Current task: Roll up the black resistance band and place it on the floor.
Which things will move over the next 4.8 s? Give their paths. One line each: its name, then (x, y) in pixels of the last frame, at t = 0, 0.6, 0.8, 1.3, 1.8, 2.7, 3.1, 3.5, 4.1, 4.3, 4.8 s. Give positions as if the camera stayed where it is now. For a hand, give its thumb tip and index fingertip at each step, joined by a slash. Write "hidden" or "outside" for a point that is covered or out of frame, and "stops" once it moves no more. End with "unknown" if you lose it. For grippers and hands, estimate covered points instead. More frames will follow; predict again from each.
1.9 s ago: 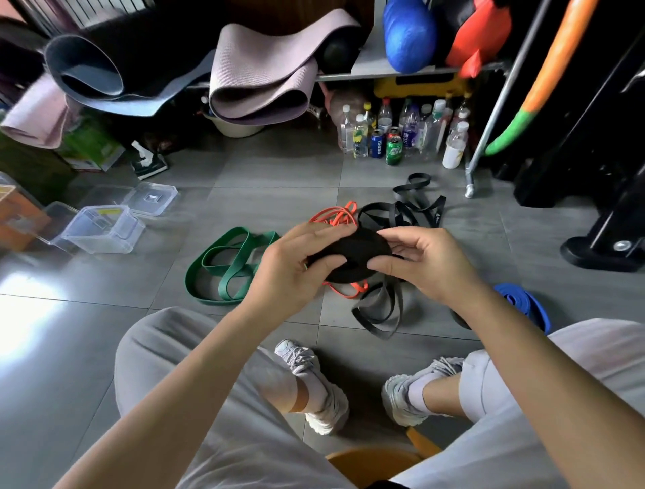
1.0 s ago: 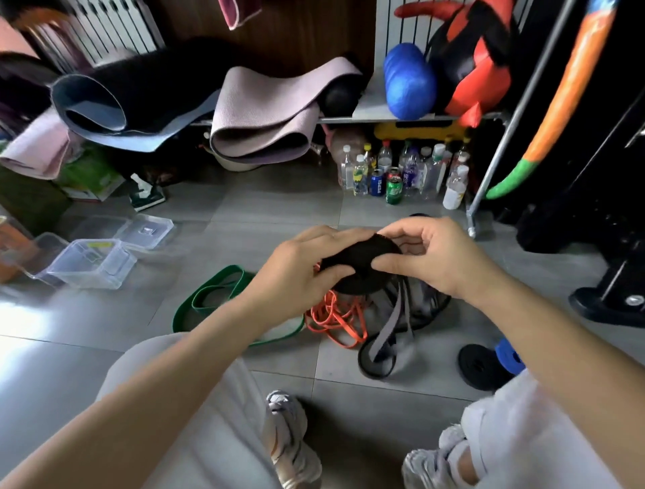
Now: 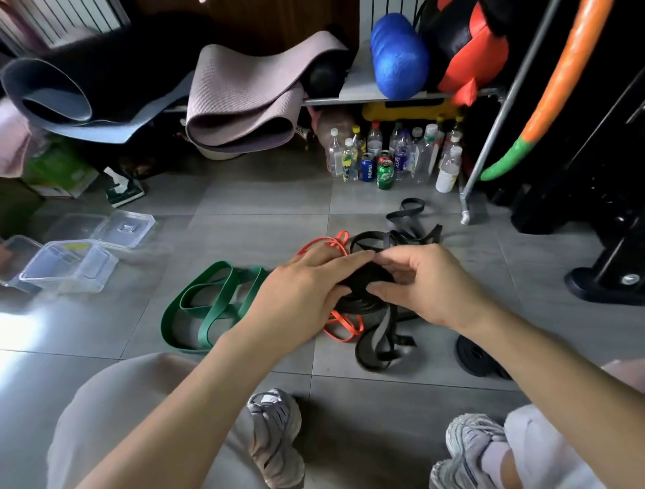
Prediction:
black resistance band: (363, 287) (362, 253) (364, 260) (364, 267) (369, 272) (375, 277) (378, 274) (388, 307) (390, 373) (385, 413) (375, 408)
left hand: (345, 284)/(369, 247) (339, 253)/(348, 213) (345, 268)/(345, 231) (350, 274)/(362, 225) (352, 281)/(352, 226) (360, 287)/(374, 238) (359, 279)/(377, 234) (365, 307)/(372, 258) (374, 368)/(359, 338) (359, 396)/(354, 374) (351, 402)/(352, 387)
right hand: (366, 286)/(356, 264) (386, 275)/(385, 250) (383, 267)/(383, 241) (377, 284)/(374, 255) (377, 283)/(374, 265) (379, 284)/(375, 264) (391, 281)/(388, 251) (407, 313)/(410, 283) (413, 355)/(408, 339) (404, 391)/(396, 379) (402, 393)/(397, 374)

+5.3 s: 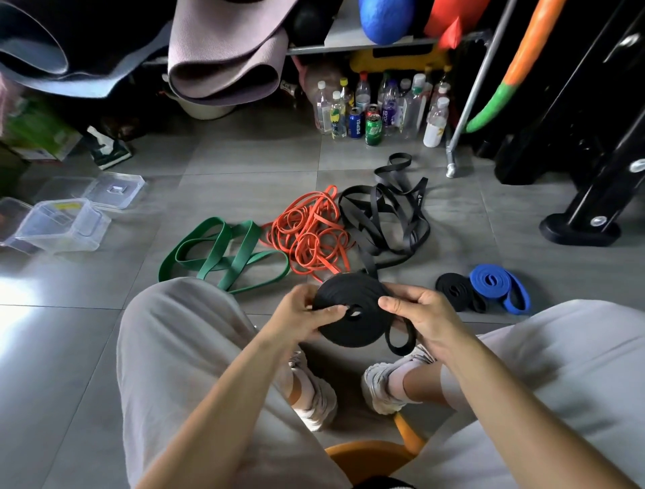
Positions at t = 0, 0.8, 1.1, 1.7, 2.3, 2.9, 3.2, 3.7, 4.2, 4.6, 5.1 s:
black resistance band: (353, 310) (359, 289) (373, 221) (414, 251) (411, 287) stops
black resistance band: (388, 212) (388, 212) (388, 212) (388, 212) (388, 212) (388, 212) (402, 183) (377, 112) (330, 51) (314, 64) (286, 59)
left hand: (343, 309)/(331, 292) (344, 278)/(345, 251) (358, 214)/(364, 191) (406, 245)/(411, 233) (399, 291)/(393, 284) (405, 269)/(400, 276) (391, 226)/(393, 234) (367, 143)/(364, 139) (304, 36)/(303, 15) (320, 92)/(326, 68) (285, 85)/(286, 57)
right hand: (378, 302)/(374, 284) (391, 263)/(378, 247) (386, 214)/(401, 200) (415, 254)/(432, 250) (413, 291)/(434, 287) (418, 272)/(429, 265) (387, 241)/(388, 236) (373, 172)/(383, 137) (332, 108)/(331, 101) (317, 137)/(323, 125) (311, 145)/(313, 129)

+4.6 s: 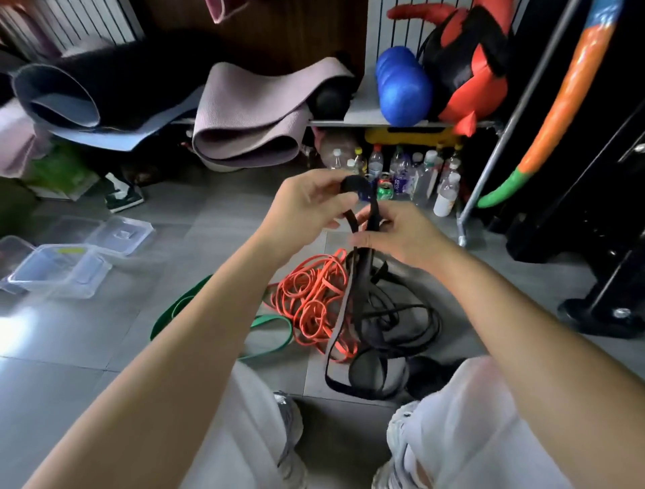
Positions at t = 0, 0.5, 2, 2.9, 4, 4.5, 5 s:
black resistance band: (363, 207) (337, 204) (350, 233) (343, 222) (351, 247) (343, 213) (350, 243)
left hand: (352, 200)/(361, 180) (318, 193)/(322, 169) (338, 242)/(341, 233) (341, 231)/(344, 219) (345, 253)/(351, 220) (330, 218)/(332, 199) (342, 248)/(349, 220)
right hand: (344, 238)/(351, 227) (338, 248)/(342, 233) (359, 247)/(354, 224) (349, 244)/(348, 224) (354, 253)/(347, 236) (352, 245)/(357, 221) (353, 259)/(348, 237)

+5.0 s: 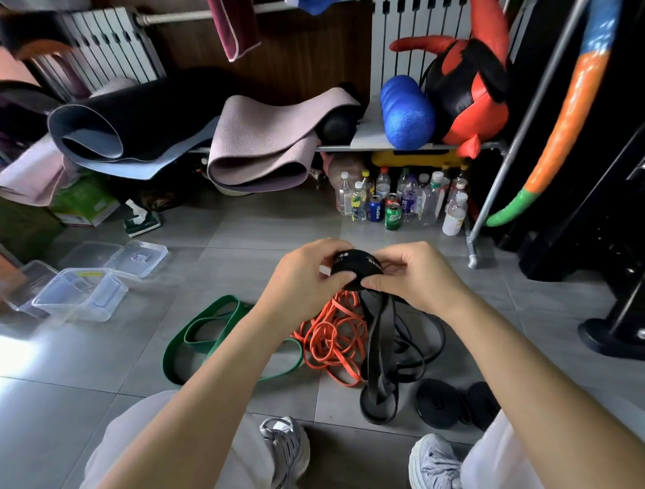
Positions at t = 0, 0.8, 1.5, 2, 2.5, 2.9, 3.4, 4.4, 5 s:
black resistance band: (356, 267) (351, 213) (357, 254) (362, 224) (358, 267) (350, 231) (362, 214) (360, 216) (357, 267)
left hand: (350, 272)/(355, 244) (338, 221)/(346, 211) (345, 255)/(352, 233) (351, 228)/(358, 220) (350, 264)/(359, 246) (335, 234)/(337, 208) (348, 222)/(348, 207) (341, 217)/(350, 203) (347, 262)/(358, 244)
right hand: (361, 282)/(355, 261) (363, 237)/(363, 215) (363, 270)/(363, 247) (374, 244)/(377, 224) (362, 273)/(361, 247) (381, 234)/(383, 209) (374, 237)/(378, 213) (378, 238)/(379, 211) (357, 272)/(355, 249)

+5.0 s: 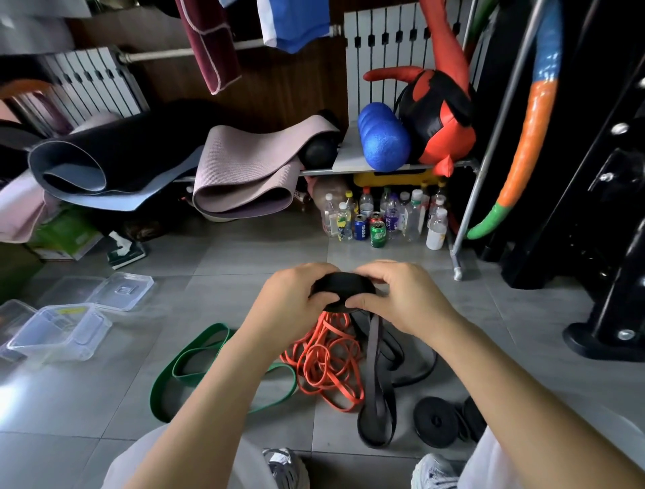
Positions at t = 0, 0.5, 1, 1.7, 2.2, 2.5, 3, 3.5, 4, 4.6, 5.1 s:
black resistance band: (343, 290) (338, 267) (337, 257) (339, 270) (349, 267) (357, 300) (349, 266) (351, 305) (260, 251) (257, 280) (310, 297)
left hand: (333, 285)/(343, 267) (319, 269)/(323, 246) (318, 261)/(323, 240) (325, 272)/(327, 249) (333, 267)/(323, 229) (342, 294)/(367, 266) (331, 268)/(329, 232) (336, 303)/(363, 273) (243, 254)/(235, 210) (242, 282)/(246, 244) (293, 295)/(308, 259)
right hand: (343, 295)/(340, 272) (359, 277)/(360, 247) (362, 274)/(362, 246) (360, 287)/(358, 260) (369, 273)/(370, 249) (358, 296)/(349, 272) (372, 276)/(372, 250) (355, 303)/(347, 277) (389, 367)/(385, 357) (414, 339)/(412, 346) (336, 315)/(340, 277)

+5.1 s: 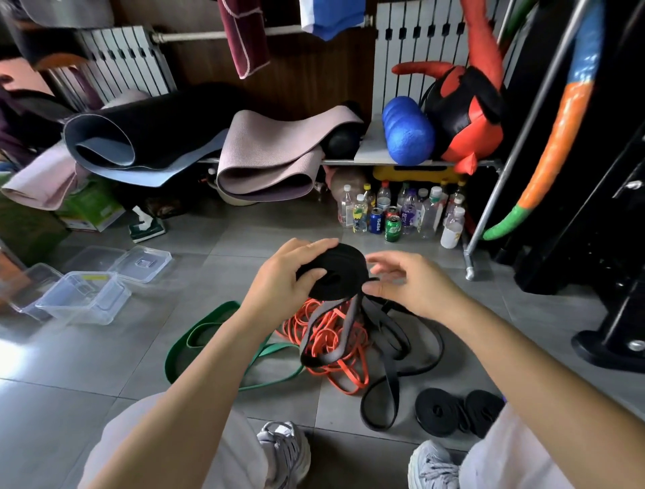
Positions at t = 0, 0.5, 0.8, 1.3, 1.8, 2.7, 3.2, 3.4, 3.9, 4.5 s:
black resistance band: (335, 272) (339, 267) (348, 260) (358, 283) (358, 252) (363, 260) (376, 292) (374, 277) (374, 248) (457, 307)
left hand: (319, 269)/(336, 236) (323, 265)/(338, 229) (336, 261)/(340, 225) (348, 276)/(358, 256) (337, 252)/(338, 230) (350, 257)/(356, 217) (361, 285)/(385, 249) (358, 271)/(376, 234) (358, 247)/(362, 207) (447, 301)/(438, 285)
right hand: (358, 290)/(363, 256) (363, 268)/(362, 249) (369, 268)/(369, 246) (365, 281)/(360, 258) (384, 269)/(384, 246) (392, 272)/(393, 250) (383, 285)/(379, 259) (395, 273)/(393, 248) (411, 260)/(405, 238) (465, 306)/(480, 309)

